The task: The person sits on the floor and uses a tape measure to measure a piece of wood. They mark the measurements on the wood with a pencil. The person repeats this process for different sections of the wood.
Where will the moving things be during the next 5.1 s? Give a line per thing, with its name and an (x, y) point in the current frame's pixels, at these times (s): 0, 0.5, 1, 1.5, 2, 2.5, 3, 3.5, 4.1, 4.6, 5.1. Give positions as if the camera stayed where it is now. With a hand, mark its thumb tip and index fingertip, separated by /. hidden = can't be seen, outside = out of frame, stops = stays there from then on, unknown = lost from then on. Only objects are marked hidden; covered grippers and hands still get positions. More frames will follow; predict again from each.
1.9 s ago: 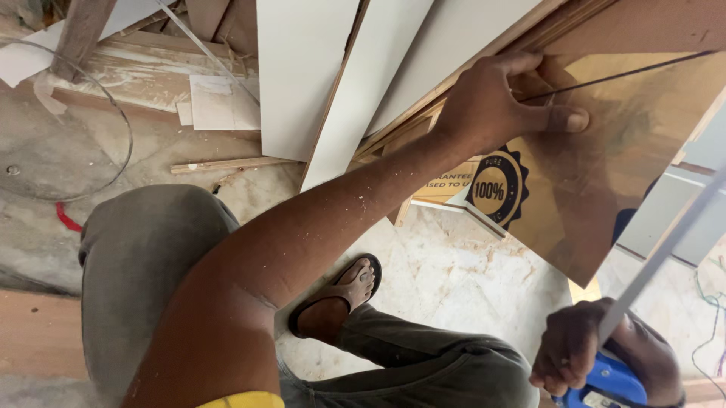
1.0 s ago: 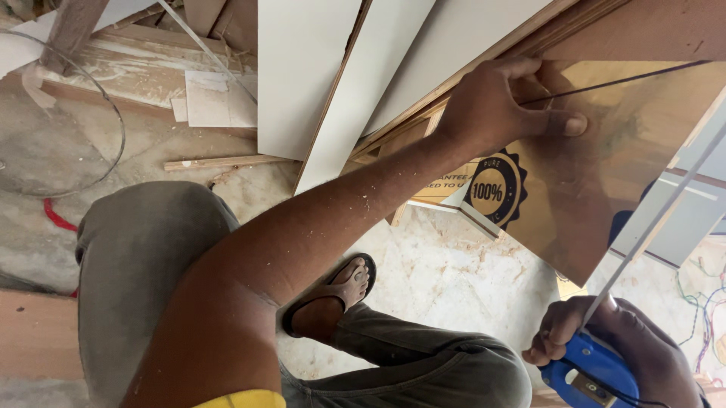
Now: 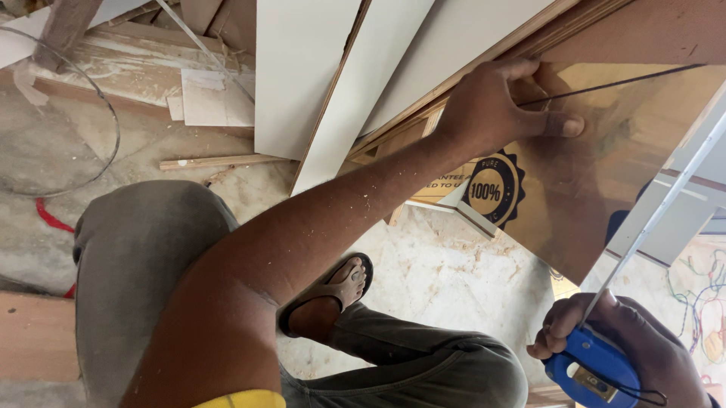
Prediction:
blue tape measure: (592, 371) (586, 365) (588, 374) (584, 373) (565, 367) (561, 370) (550, 367) (556, 367) (554, 365) (591, 378) (607, 382)
left hand: (576, 137)/(531, 62) (576, 138)/(535, 67) (573, 139)/(537, 76) (576, 139)/(536, 72) (576, 141)/(541, 89) (577, 142)/(534, 69) (578, 141)/(538, 71) (579, 138)/(531, 63) (577, 141)/(534, 69) (576, 143)/(541, 82) (576, 143)/(543, 90)
right hand: (615, 302)/(568, 333) (601, 286)/(556, 323) (610, 292)/(563, 330) (600, 287)/(554, 341) (582, 289)/(539, 337) (576, 286)/(532, 346) (561, 295)/(531, 343) (573, 291)/(532, 345) (569, 287)/(530, 340) (612, 312)/(576, 376) (633, 316)/(592, 378)

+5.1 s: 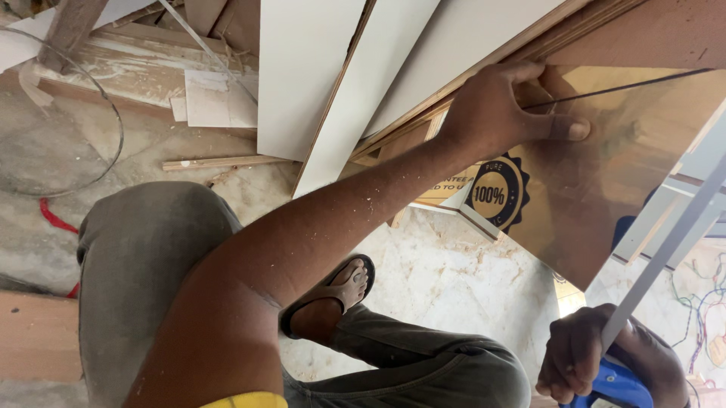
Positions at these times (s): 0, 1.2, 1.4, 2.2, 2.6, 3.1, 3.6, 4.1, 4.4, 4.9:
blue tape measure: (610, 385) (598, 381) (583, 375) (571, 370) (568, 364) (564, 360) (561, 357) (555, 349) (545, 344) (549, 345)
left hand: (579, 143)/(545, 90) (580, 142)/(545, 87) (580, 141)/(543, 73) (581, 143)/(549, 89) (583, 140)/(547, 81) (584, 139)/(550, 81) (583, 142)/(546, 74) (584, 138)/(548, 74) (584, 142)/(547, 100) (587, 143)/(546, 106)
right hand: (636, 319)/(595, 381) (620, 309)/(578, 373) (600, 300)/(563, 353) (583, 295)/(549, 344) (583, 292)/(547, 338) (575, 284)/(543, 335) (572, 285)/(540, 336) (569, 277)/(536, 323) (561, 270)/(528, 310) (566, 275)/(531, 315)

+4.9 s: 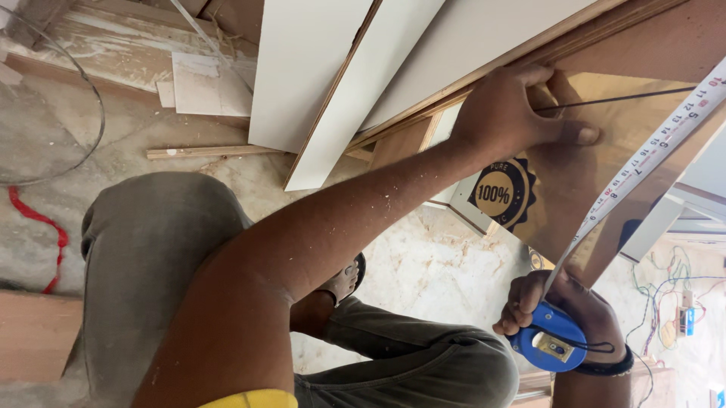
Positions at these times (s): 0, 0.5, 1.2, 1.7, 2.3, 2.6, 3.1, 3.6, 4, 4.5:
blue tape measure: (550, 339) (554, 353) (575, 371) (576, 370) (570, 366) (567, 365) (558, 362) (561, 362) (563, 361) (548, 359)
left hand: (593, 146)/(552, 108) (589, 148)/(550, 109) (590, 148)/(544, 109) (590, 145)/(548, 106) (592, 143)/(550, 102) (590, 146)/(552, 101) (592, 146)/(548, 106) (589, 144)/(552, 101) (589, 144)/(550, 97) (587, 146)/(549, 91)
right hand: (567, 272)/(533, 309) (574, 290)/(538, 324) (602, 305)/(565, 355) (602, 301)/(565, 353) (601, 298)/(558, 341) (599, 299)/(554, 345) (587, 293)/(541, 337) (593, 297)/(544, 338) (597, 300)/(547, 337) (579, 290)/(533, 330)

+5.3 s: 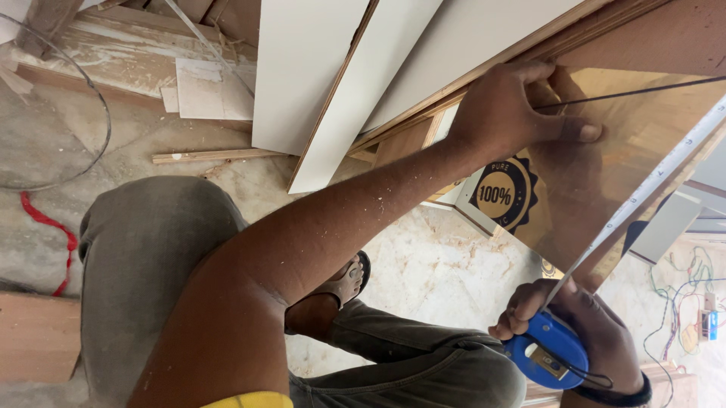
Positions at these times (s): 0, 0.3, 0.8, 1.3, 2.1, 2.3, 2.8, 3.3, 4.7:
shiny gold laminate sheet: (609, 163) (610, 164) (610, 165) (619, 161) (595, 145) (590, 169) (541, 185) (540, 202) (538, 154)
blue tape measure: (547, 351) (550, 352) (547, 349) (478, 363) (442, 296) (443, 307) (469, 368) (458, 371) (463, 240)
left hand: (594, 143)/(555, 95) (595, 143)/(555, 96) (592, 142)/(553, 92) (602, 138)/(562, 104) (615, 116)/(554, 78) (613, 140)/(539, 129) (490, 166)/(469, 167) (482, 174)/(489, 180) (494, 128)/(487, 151)
right hand: (576, 279)/(530, 317) (579, 280)/(532, 318) (575, 281)/(530, 315) (496, 311)/(462, 335) (441, 264)/(418, 289) (445, 270)/(422, 298) (465, 324)/(443, 349) (454, 326)/(433, 347) (493, 272)/(488, 245)

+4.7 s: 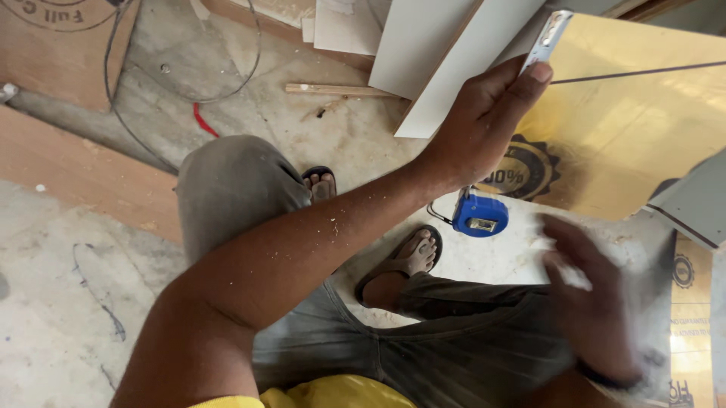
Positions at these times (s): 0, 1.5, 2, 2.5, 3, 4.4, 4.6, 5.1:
shiny gold laminate sheet: (613, 113) (602, 86) (603, 87) (605, 85) (609, 82) (613, 80) (591, 62) (634, 162)
blue tape measure: (480, 215) (473, 209) (471, 209) (469, 210) (470, 210) (482, 208) (479, 192) (479, 256)
pink pencil: hidden (511, 210) (510, 208) (509, 205) (510, 206) (526, 220) (565, 261) (515, 282)
left hand: (543, 72)/(542, 105) (513, 58)/(518, 100) (513, 60)/(514, 107) (515, 60)/(521, 102) (514, 60)/(518, 104) (515, 51)/(529, 78) (508, 41)/(509, 87) (529, 84)/(538, 118)
right hand: (526, 257)/(534, 224) (495, 185)/(515, 176) (495, 179)/(509, 174) (494, 179)/(508, 172) (497, 180)/(510, 172) (525, 217)/(536, 182) (587, 275)/(567, 216) (526, 239)/(452, 214)

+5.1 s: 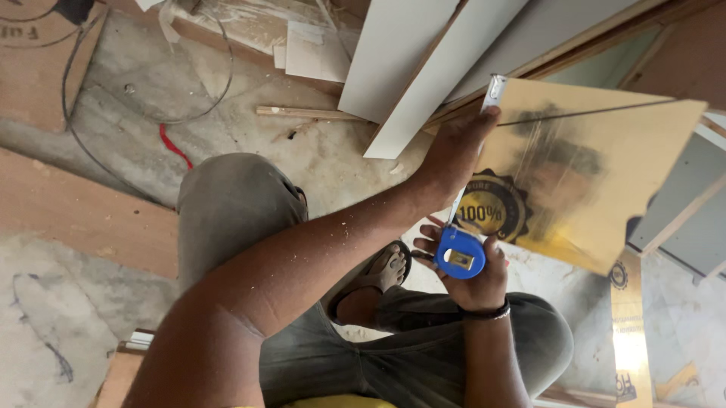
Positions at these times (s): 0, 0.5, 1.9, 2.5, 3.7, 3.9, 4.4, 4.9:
shiny gold laminate sheet: (579, 170) (571, 184) (676, 225) (631, 270) (686, 163) stops
blue tape measure: (459, 254) (435, 301) (566, 333) (579, 385) (514, 286) (509, 267) (491, 241) (497, 232)
pink pencil: (490, 276) (462, 294) (609, 393) outside (537, 338) (539, 308) (520, 278) (533, 270)
left hand: (496, 108)/(504, 135) (507, 117)/(504, 134) (596, 149)/(591, 119) (591, 174)/(601, 155) (615, 78)/(620, 73) (614, 72)/(623, 71) (623, 67)/(628, 70) (625, 62)/(620, 54)
right hand: (499, 237)/(434, 219) (439, 273)/(424, 273) (637, 339)/(609, 308) (604, 358)/(624, 345) (567, 300)/(574, 270) (560, 275)/(570, 247) (539, 238)/(535, 217) (542, 214)/(527, 189)

